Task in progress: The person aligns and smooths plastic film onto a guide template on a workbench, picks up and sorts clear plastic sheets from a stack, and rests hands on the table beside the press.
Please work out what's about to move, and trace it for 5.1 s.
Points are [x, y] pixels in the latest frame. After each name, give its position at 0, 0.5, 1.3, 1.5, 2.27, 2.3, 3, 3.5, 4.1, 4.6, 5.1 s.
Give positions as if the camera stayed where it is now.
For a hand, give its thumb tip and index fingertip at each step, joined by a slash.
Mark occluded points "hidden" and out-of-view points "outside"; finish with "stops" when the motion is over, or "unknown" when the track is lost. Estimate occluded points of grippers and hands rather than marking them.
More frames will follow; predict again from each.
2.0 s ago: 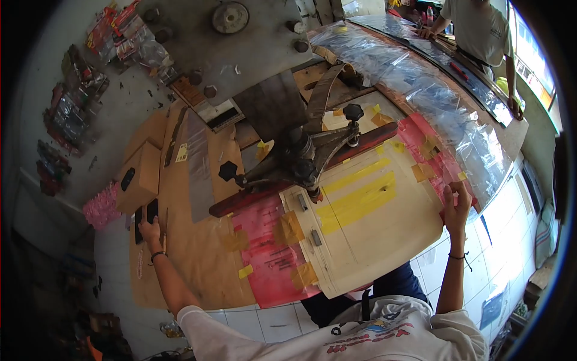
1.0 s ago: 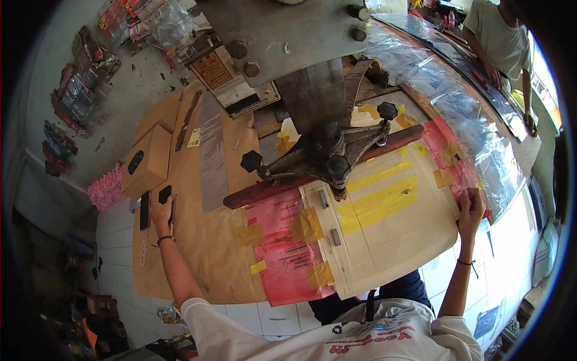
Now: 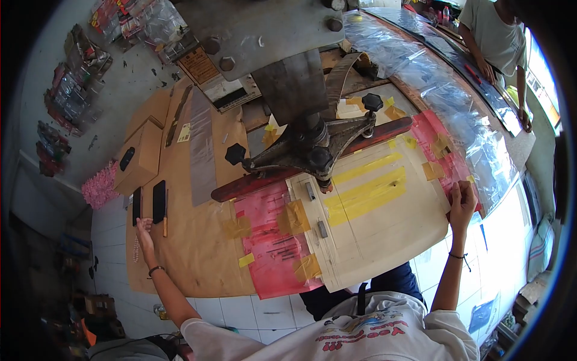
left hand: [138, 216]/[151, 220] [140, 218]/[153, 221] [141, 209]/[146, 205] [148, 208]/[147, 206] [165, 205]/[147, 201] [165, 206]/[147, 202] [161, 205]/[146, 184] [161, 205]/[150, 188] [161, 205]/[147, 189] [160, 204]/[147, 192] [160, 204]/[149, 194]

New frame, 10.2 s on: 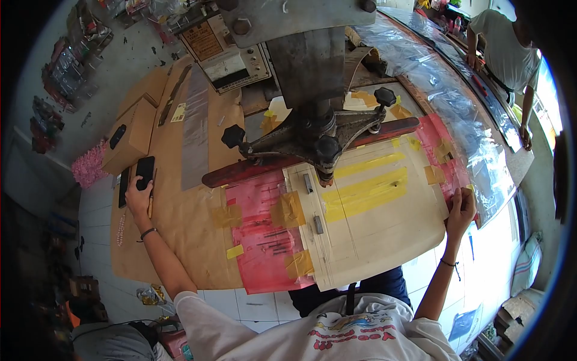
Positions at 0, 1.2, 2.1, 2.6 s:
left hand: [150, 182]/[140, 177] [149, 184]/[137, 167] [149, 183]/[131, 169] [149, 183]/[131, 169]

